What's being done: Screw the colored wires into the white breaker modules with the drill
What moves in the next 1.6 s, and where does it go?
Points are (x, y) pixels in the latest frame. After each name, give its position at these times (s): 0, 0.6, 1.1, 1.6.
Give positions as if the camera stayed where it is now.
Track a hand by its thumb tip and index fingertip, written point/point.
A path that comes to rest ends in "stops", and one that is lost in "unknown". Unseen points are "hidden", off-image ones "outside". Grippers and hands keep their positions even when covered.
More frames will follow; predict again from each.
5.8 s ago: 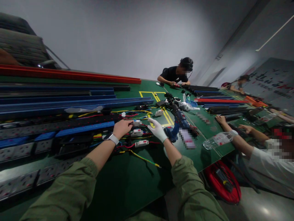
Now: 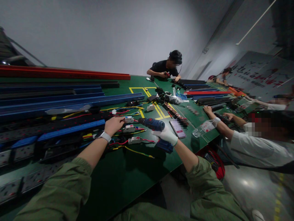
right hand: (150, 132)/(150, 122) (152, 132)/(151, 126) (152, 132)/(151, 126) (152, 132)/(152, 129)

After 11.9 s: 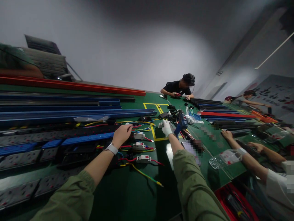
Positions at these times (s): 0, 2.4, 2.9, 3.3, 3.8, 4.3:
blue cordless drill: (181, 123) hidden (168, 137) (163, 137) stops
white breaker module: (161, 125) (140, 128) stops
left hand: (132, 127)/(133, 126) (137, 132)/(137, 132) stops

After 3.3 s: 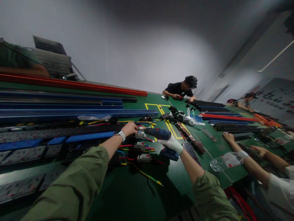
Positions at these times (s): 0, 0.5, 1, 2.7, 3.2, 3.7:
right hand: (159, 139)/(159, 134) (160, 137)/(159, 134) (159, 141)/(159, 138) (160, 142)/(161, 141) stops

